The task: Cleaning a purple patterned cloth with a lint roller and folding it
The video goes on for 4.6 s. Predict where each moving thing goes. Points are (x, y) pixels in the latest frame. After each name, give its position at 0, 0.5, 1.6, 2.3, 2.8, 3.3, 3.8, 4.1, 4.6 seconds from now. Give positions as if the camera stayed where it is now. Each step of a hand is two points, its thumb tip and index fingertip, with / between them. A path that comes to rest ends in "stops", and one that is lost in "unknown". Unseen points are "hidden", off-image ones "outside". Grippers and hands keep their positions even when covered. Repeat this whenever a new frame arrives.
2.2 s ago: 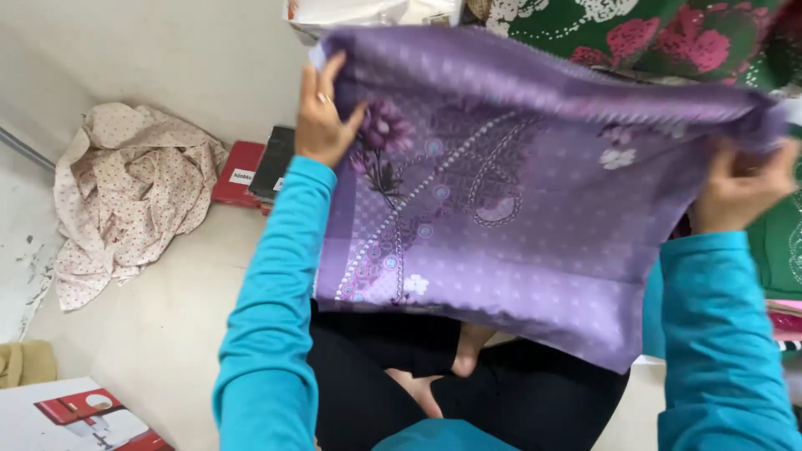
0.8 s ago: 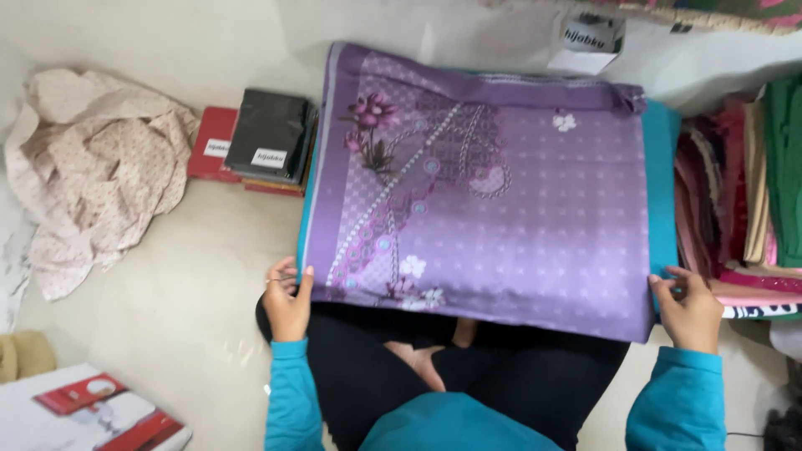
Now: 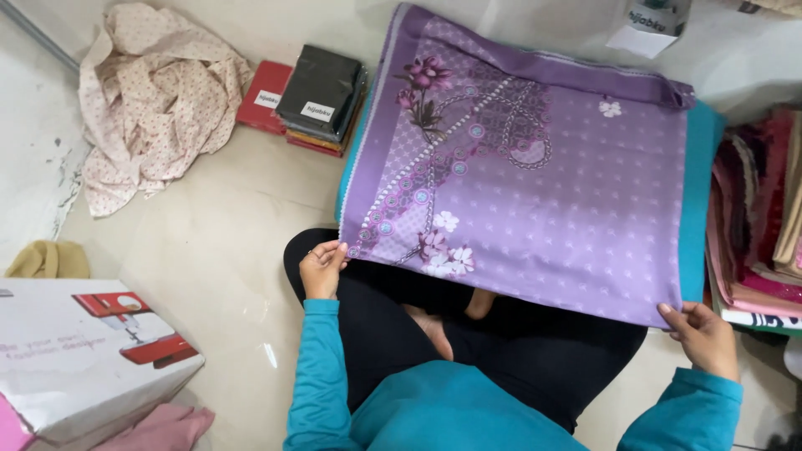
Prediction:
purple patterned cloth: (520, 175) (519, 175) (516, 178) (516, 179) (520, 169) (517, 177) (516, 163) (514, 164) (517, 156)
lint roller with gray handle: hidden hidden hidden hidden hidden (718, 111) (376, 178) (419, 187) (532, 210)
left hand: (344, 248)/(340, 245) (347, 248)/(344, 250) (343, 253)/(343, 248) (336, 247)/(329, 239) (339, 233)/(331, 231) (353, 234)/(350, 234) (356, 243)/(352, 244) (354, 246)/(337, 244) (431, 183)/(408, 150)
right hand: (663, 309)/(669, 311) (666, 320)/(671, 323) stops

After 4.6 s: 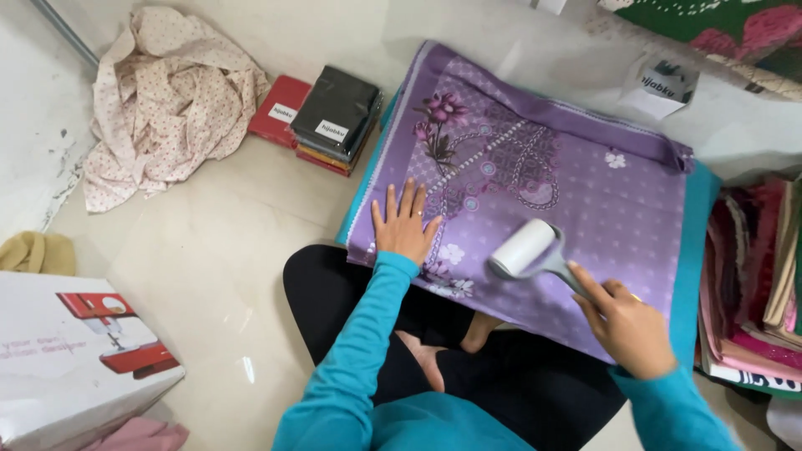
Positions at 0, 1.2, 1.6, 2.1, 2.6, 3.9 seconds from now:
lint roller with gray handle: (536, 257) (541, 239) (518, 129) (579, 216) (619, 193) (673, 343)
left hand: (439, 220)/(420, 186) (442, 222)/(409, 183) (442, 224)/(420, 184) (439, 226)/(419, 188) (435, 228)/(415, 190) (398, 238)/(373, 211)
right hand: (579, 295)/(575, 260) (564, 286)/(567, 254) (526, 167)/(536, 141) (585, 263)/(597, 234) (618, 231)/(635, 213) (713, 407)/(720, 370)

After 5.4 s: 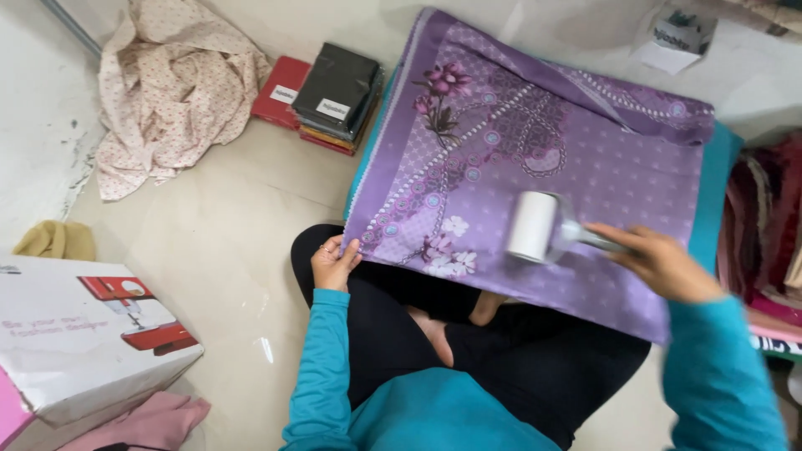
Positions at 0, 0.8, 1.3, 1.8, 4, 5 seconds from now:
purple patterned cloth: (526, 175) (540, 174) (532, 166) (530, 170) (533, 192) (551, 199)
lint roller with gray handle: (551, 231) (472, 197) (607, 225) (697, 179) hidden hidden
left hand: (355, 244)/(351, 237) (417, 176)/(416, 162) (480, 209)/(468, 167) (480, 217)/(468, 165) (490, 106)/(511, 78) (482, 100)/(492, 87)
right hand: (615, 261)/(591, 227) (521, 230)/(508, 202) (625, 282)/(637, 251) (692, 228)/(722, 198) outside (726, 172)/(741, 159)

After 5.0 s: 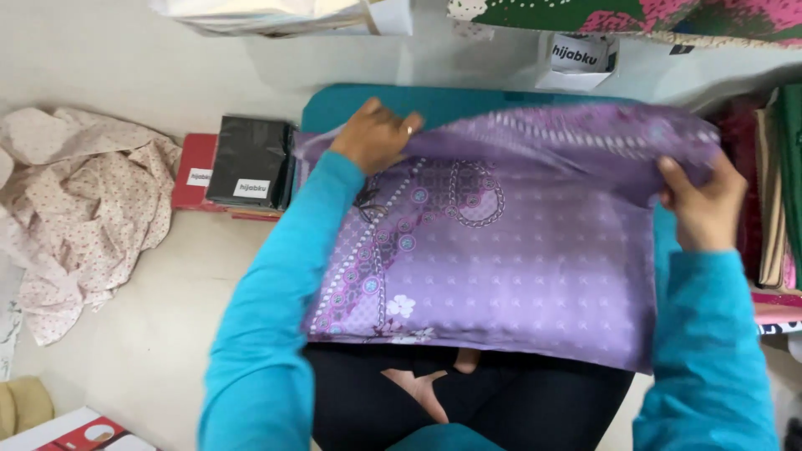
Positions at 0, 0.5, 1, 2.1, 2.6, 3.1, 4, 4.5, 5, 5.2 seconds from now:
purple patterned cloth: (495, 232) (486, 272) (514, 181) (488, 213) (488, 205) (480, 201) (485, 197) stops
left hand: (402, 137)/(408, 122) (220, 210)/(227, 161) (291, 77)/outside (320, 311)/(304, 299) (307, 303)/(297, 291) (297, 283)/(277, 278) (301, 288)/(285, 285) (299, 273)/(282, 271) (305, 278)/(290, 274) (303, 282)/(289, 273)

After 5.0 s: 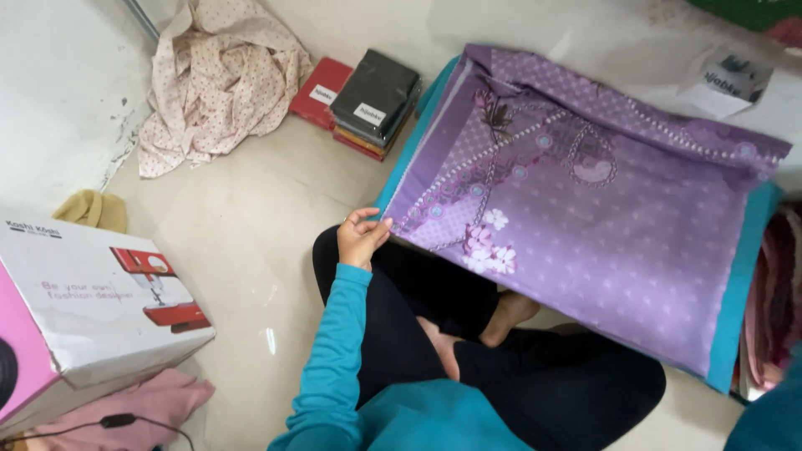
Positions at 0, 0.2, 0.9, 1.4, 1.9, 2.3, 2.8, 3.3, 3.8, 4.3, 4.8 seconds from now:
lint roller with gray handle: hidden (524, 234) (546, 290) (457, 208) (574, 293) (632, 306) (593, 144) (637, 246) (717, 214) (688, 326) (587, 301)
left hand: (390, 220)/(376, 214) (390, 222)/(379, 211) (383, 221)/(374, 211) (385, 212)/(377, 204) (470, 221)/(463, 186) (473, 231)/(459, 183) (474, 229)/(459, 180) (475, 226)/(458, 178) (475, 226)/(458, 177) (472, 229)/(454, 174) (469, 228)/(451, 173)

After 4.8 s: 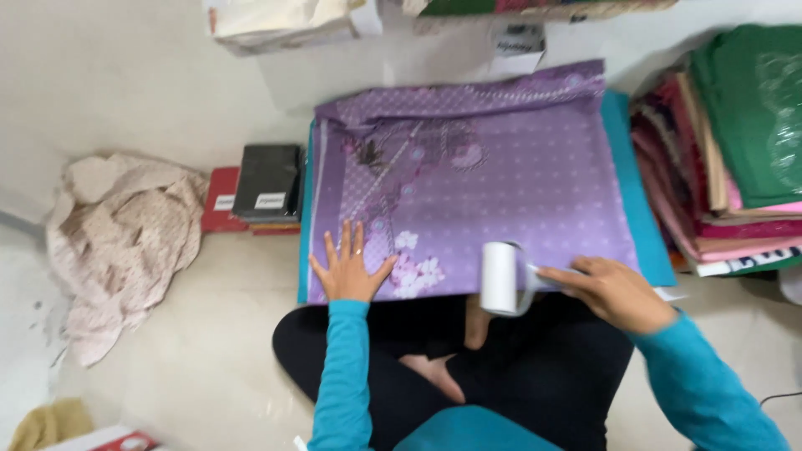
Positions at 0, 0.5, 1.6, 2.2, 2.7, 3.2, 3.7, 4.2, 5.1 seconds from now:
lint roller with gray handle: (515, 278) (586, 222) (643, 261) (448, 209) (528, 232) (454, 246) (475, 261) (548, 252) (597, 263)
left hand: (397, 261)/(357, 223) (399, 261)/(359, 224) (384, 260)/(355, 230) (368, 264)/(345, 237) (363, 266)/(343, 240) (342, 269)/(323, 248) (338, 270)/(317, 250) (445, 255)/(423, 222) (440, 260)/(422, 228)
right hand: (573, 292)/(541, 267) (624, 258)/(616, 223) (688, 307)/(681, 267) (497, 216)/(465, 197) (583, 246)/(553, 224) (503, 253)/(475, 237) (529, 273)/(495, 255) (595, 286)/(575, 249) (641, 307)/(632, 270)

